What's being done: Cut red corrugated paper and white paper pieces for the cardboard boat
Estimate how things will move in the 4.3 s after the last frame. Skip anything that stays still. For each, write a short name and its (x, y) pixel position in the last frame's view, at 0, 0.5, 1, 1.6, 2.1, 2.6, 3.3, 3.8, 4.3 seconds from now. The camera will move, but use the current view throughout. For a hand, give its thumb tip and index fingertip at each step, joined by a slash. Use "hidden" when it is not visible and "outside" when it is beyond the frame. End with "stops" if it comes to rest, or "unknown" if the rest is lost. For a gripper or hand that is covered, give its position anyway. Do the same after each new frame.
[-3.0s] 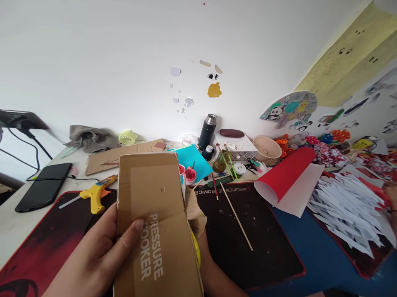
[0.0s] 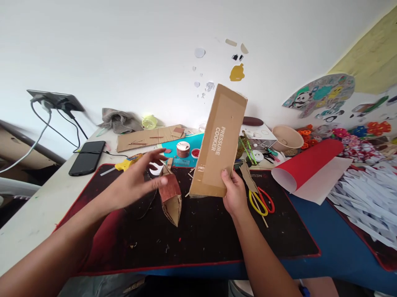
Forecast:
cardboard sheet printed PRESSURE COOKER: (218, 142) (223, 150) (227, 158) (228, 172) (225, 174) (209, 147) (188, 107) (204, 112) (204, 112)
left hand: (169, 176)/(166, 149) (175, 198)/(178, 172) (170, 198)/(176, 172) (180, 191)/(176, 167) (182, 190)/(177, 164) unknown
right hand: (223, 169)/(217, 167) (230, 170)/(222, 166) (232, 175)/(225, 171) (235, 186)/(226, 181) (228, 193)/(219, 188) (208, 199)/(195, 200) (219, 214)/(208, 218) (296, 185)/(279, 192) (309, 180)/(290, 179)

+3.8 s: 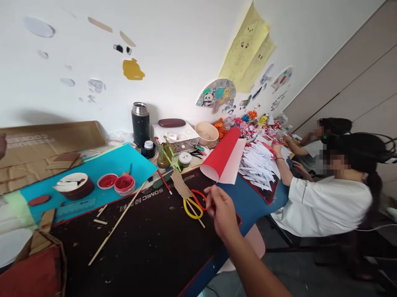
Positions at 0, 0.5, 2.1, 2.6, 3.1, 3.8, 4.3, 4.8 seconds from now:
red corrugated paper with white back: (223, 157) (224, 156) (208, 123) (155, 134) (9, 163) (37, 218) (67, 277) outside
right hand: (212, 184)/(205, 192) (224, 168)/(213, 173) (207, 208)/(190, 210) (217, 206)/(183, 202) (112, 254)/(125, 220) outside/(93, 254) unknown

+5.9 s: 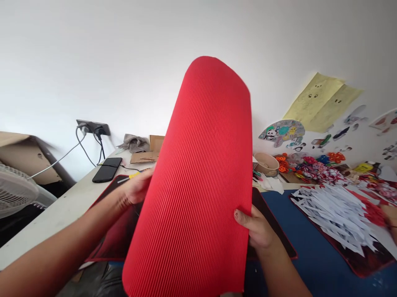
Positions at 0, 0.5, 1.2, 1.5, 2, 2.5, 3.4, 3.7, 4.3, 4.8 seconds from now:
red corrugated paper with white back: (200, 181) (234, 117) (247, 112) (243, 117) (240, 118) (243, 117) (244, 124) (247, 128) (253, 135) (264, 134)
left hand: (159, 167)/(164, 176) (168, 159)/(164, 152) (174, 174)/(175, 171) (173, 180)/(173, 182) (171, 182)/(171, 183) (172, 181)/(172, 182) (172, 180)/(174, 179) (172, 179)/(174, 179) (179, 170)/(183, 168) (193, 176)/(195, 174)
right hand: (233, 210)/(222, 197) (239, 189)/(236, 188) (254, 191)/(252, 192) (249, 196)/(247, 194) (249, 201)/(247, 198) (250, 203)/(248, 198) (248, 204)/(245, 201) (248, 204)/(245, 201) (251, 200)/(249, 196) (260, 203)/(258, 201)

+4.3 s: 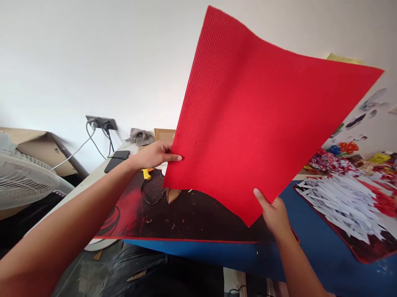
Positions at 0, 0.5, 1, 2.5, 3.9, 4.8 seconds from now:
red corrugated paper with white back: (257, 124) (268, 123) (274, 133) (267, 123) (263, 119) (262, 118)
left hand: (183, 159)/(188, 158) (197, 165)/(199, 164) (203, 171)/(204, 170) (189, 179)/(187, 182) (179, 181)/(180, 183) (179, 182)/(180, 183)
right hand: (254, 188)/(252, 186) (263, 191)/(262, 191) (266, 198)/(264, 198) (261, 199)/(258, 197) (261, 201)/(257, 200) (262, 204)/(258, 202)

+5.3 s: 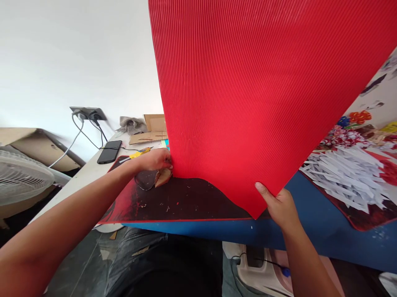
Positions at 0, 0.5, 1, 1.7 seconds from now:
red corrugated paper with white back: (256, 87) (257, 88) (259, 103) (274, 104)

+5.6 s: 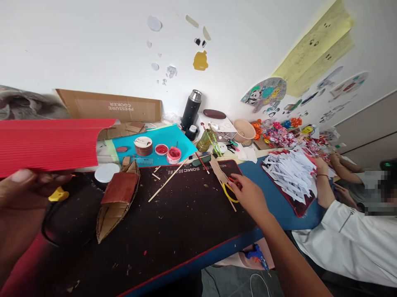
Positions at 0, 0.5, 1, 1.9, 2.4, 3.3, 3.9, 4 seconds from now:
scissors with red and yellow handles: (227, 185) (227, 184) (235, 200) (187, 233) (144, 253) (139, 250) (134, 240) (133, 237)
red corrugated paper with white back: hidden (17, 163) outside outside outside outside outside outside
right hand: (231, 182)/(230, 176) (234, 194)/(228, 186) (238, 202)/(237, 208) (194, 239)/(179, 237) (131, 289)/(127, 254) (123, 275)/(119, 254) (109, 252)/(115, 241) (110, 250)/(114, 242)

